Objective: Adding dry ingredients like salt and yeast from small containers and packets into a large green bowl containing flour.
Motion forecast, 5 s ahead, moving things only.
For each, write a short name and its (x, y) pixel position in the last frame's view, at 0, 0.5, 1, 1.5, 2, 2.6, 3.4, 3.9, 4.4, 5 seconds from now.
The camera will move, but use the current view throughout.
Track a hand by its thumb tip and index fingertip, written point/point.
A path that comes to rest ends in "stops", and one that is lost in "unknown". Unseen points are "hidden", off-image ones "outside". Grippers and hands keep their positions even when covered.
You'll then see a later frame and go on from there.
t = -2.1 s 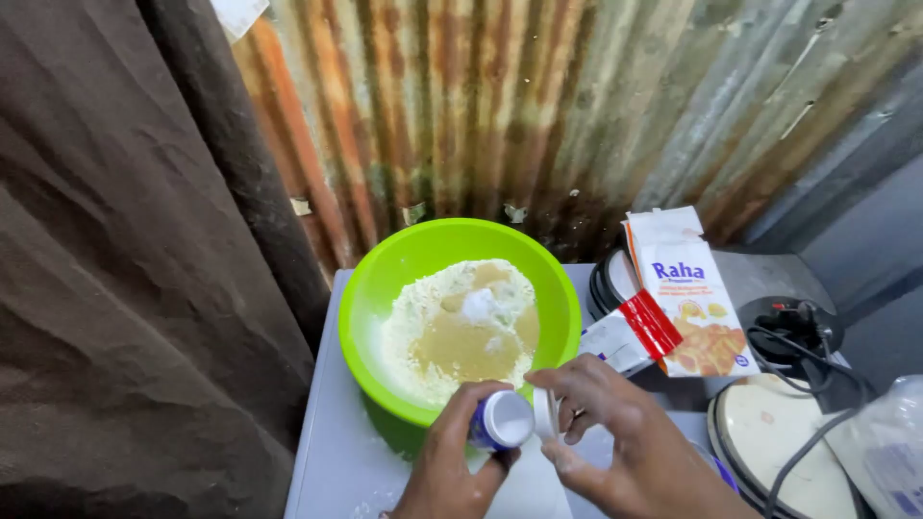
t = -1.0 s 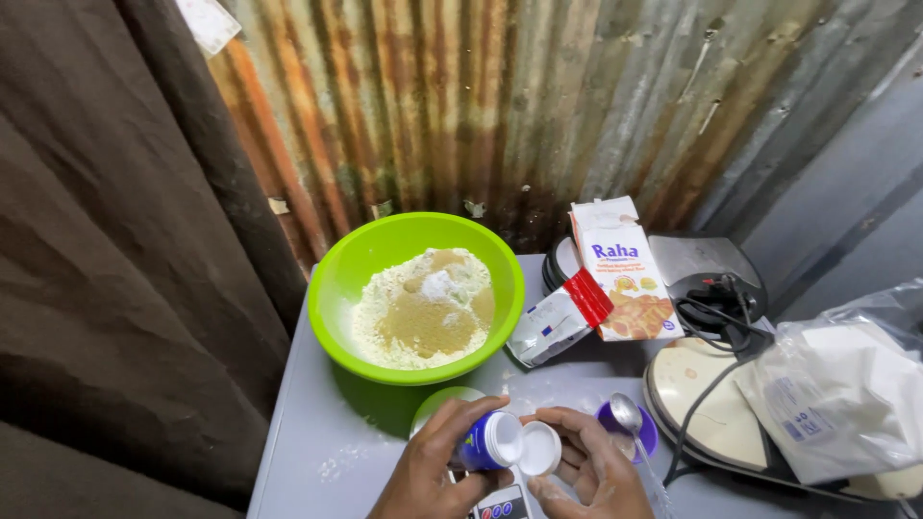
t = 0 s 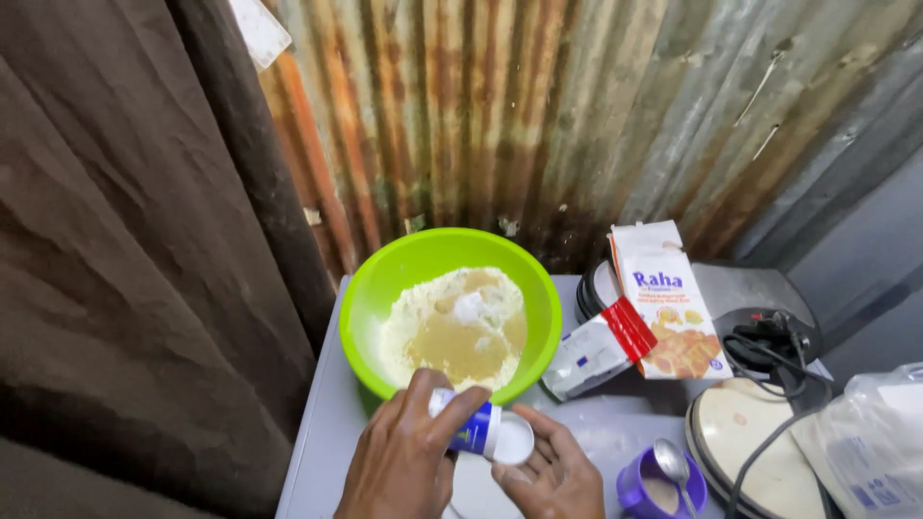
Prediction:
small blue and white container: (467, 424) (456, 426) (452, 408) (453, 396) (447, 396) (439, 390) (423, 390) (418, 383) stops
white container cap: (512, 438) (501, 443) (498, 425) (501, 412) (491, 414) (489, 404) (472, 406) (470, 401) (462, 400) (461, 405)
left hand: (435, 445)/(484, 391) (419, 452)/(471, 393) (414, 441)/(465, 377) (415, 435)/(465, 360) (409, 429)/(462, 364) (405, 415)/(451, 356) (392, 412)/(433, 357) (387, 418)/(427, 352) (380, 419)/(424, 352) (380, 423)/(423, 359)
right hand: (496, 468)/(517, 411) (480, 473)/(507, 419) (479, 455)/(503, 403) (483, 441)/(511, 387) (473, 442)/(498, 392) (473, 430)/(500, 381) (456, 431)/(482, 384) (455, 423)/(481, 380) (448, 424)/(473, 382) (446, 429)/(471, 389)

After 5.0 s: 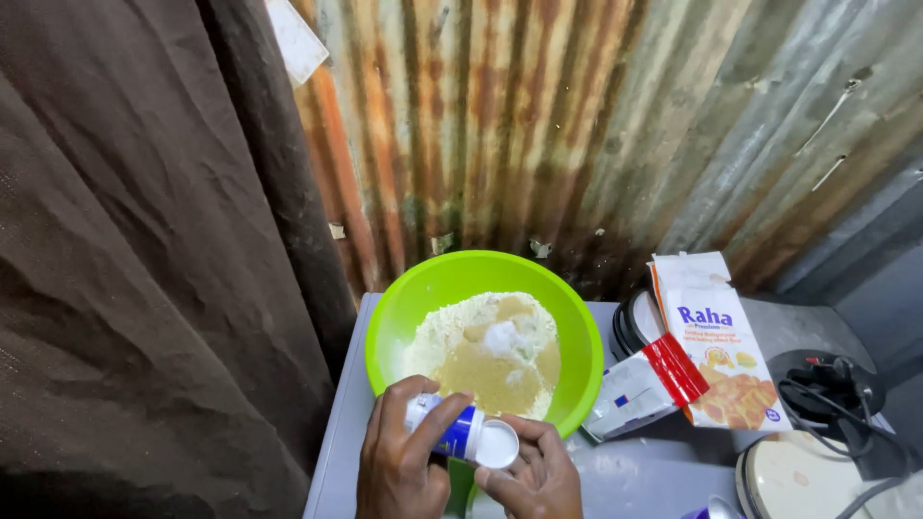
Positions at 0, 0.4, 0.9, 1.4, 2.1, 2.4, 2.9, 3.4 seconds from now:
small blue and white container: (450, 427) (450, 420) (433, 416) (411, 446) (501, 484) outside outside outside
white container cap: (496, 444) (490, 439) (492, 431) (567, 347) (573, 456) outside outside outside
left hand: (413, 467)/(463, 400) (414, 452)/(461, 395) (435, 444)/(440, 382) (429, 464)/(424, 411) (515, 512)/(520, 450) outside outside outside
right hand: (481, 472)/(505, 425) (476, 467)/(499, 419) (479, 458)/(498, 413) (559, 365)/(575, 348) (567, 479)/(549, 432) outside outside outside

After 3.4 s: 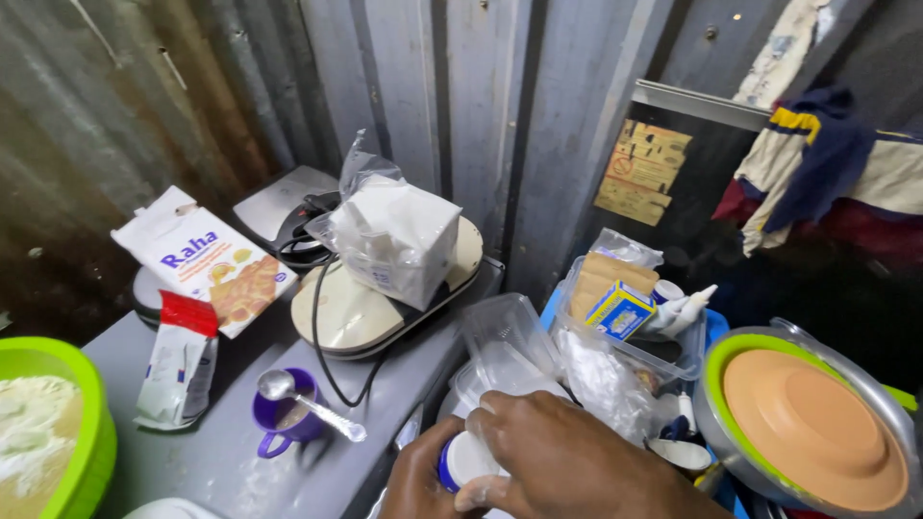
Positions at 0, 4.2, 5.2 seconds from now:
blue and yellow baking powder box: (622, 311) (546, 322) outside
left hand: (492, 468)/(483, 459) (465, 486)/(424, 425) outside/(266, 509)
right hand: (463, 502)/(486, 449) (541, 340)/(582, 337) outside/(270, 501)

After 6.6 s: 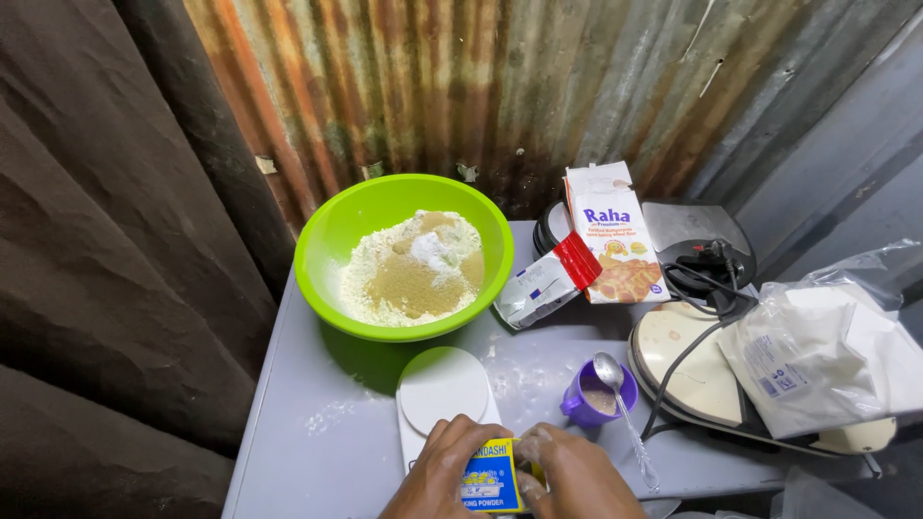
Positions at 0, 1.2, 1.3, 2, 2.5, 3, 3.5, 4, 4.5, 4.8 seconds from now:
blue and yellow baking powder box: (493, 476) (542, 342) (537, 340) (509, 348) stops
printed foil sachet: hidden (608, 320) (599, 315) (506, 302) (485, 319) (459, 336) (414, 304) (404, 291) (401, 297) (408, 311)
left hand: (516, 509)/(513, 436) (555, 373)/(531, 320) (548, 369)/(524, 319) (498, 306)/(498, 304) (473, 328)/(473, 298) (439, 330)/(446, 329) (395, 296)/(394, 294) (385, 289)/(400, 277) (382, 304)/(400, 288) (383, 320)/(395, 297)
right hand: (517, 482)/(504, 459) (640, 329)/(640, 333) (630, 325)/(627, 324) (528, 335)/(526, 335) (501, 353)/(501, 353) (493, 351)/(489, 346) (429, 312)/(450, 289) (405, 286)/(421, 265) (416, 290)/(425, 274) (422, 306)/(444, 274)

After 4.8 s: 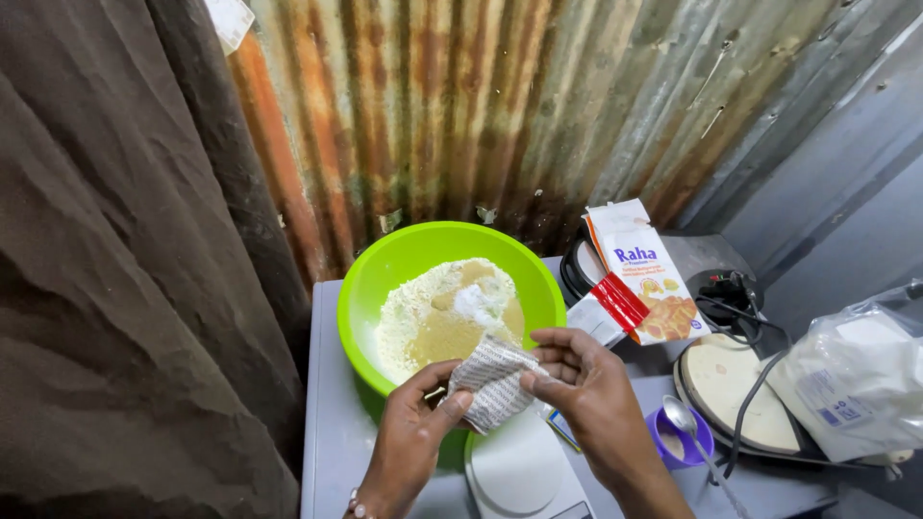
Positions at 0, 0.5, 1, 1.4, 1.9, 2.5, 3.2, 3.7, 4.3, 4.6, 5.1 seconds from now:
printed foil sachet: (496, 383) (468, 369) (430, 353) (415, 339) (428, 305) (431, 314) (437, 323) (439, 339) (442, 353) stops
left hand: (469, 395)/(470, 366) (444, 384)/(451, 360) (401, 362)/(411, 344) (410, 358)/(405, 333) (425, 318)/(415, 307) (433, 327)/(419, 310) (435, 325)/(430, 320) (430, 318)/(418, 329) (441, 316)/(429, 324) (438, 315)/(432, 328) (434, 320)/(434, 335)
right hand: (520, 379)/(530, 339) (498, 351)/(499, 336) (453, 332)/(465, 338) (444, 316)/(453, 321) (465, 294)/(465, 285) (462, 297)/(467, 293) (453, 306)/(451, 308) (447, 315)/(437, 322) (441, 324)/(435, 329) (441, 326)/(430, 331) (446, 332)/(448, 339)

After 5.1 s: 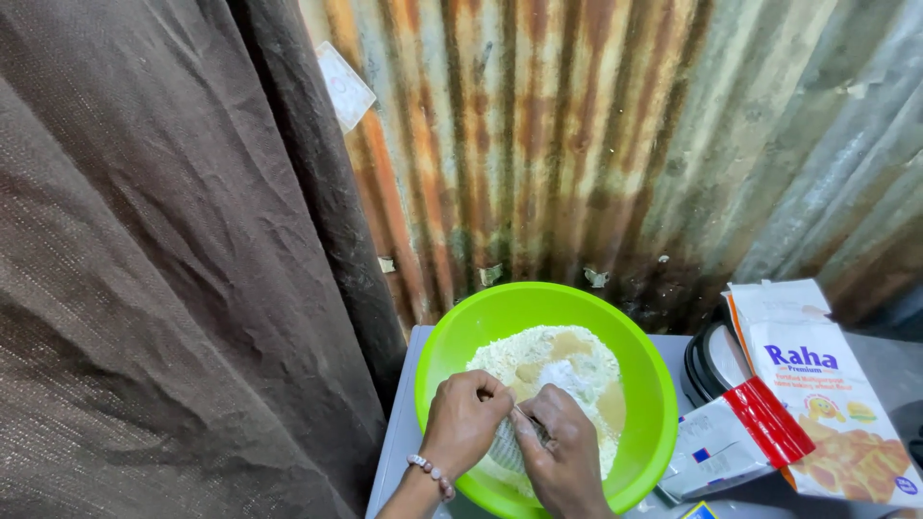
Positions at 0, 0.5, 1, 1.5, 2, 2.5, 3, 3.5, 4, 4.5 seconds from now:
printed foil sachet: (508, 443) (517, 449) (505, 443) (525, 405) (518, 421) (503, 360) (579, 355) (542, 375) stops
left hand: (507, 396)/(503, 414) (510, 386)/(506, 402) (459, 354)/(461, 374) (419, 465)/(422, 469) (509, 420)/(479, 444) (519, 372)/(501, 385) (511, 390)/(499, 371) (507, 362)/(506, 362) (497, 361)/(493, 370) (511, 376)/(506, 385)
right hand: (515, 415)/(517, 423) (508, 415)/(517, 437) (499, 417)/(518, 443) (538, 389)/(526, 395) (536, 396)/(527, 403) (515, 426)/(518, 383) (585, 375)/(599, 354) (563, 384)/(573, 357) (552, 395)/(552, 369) (552, 392)/(552, 366)

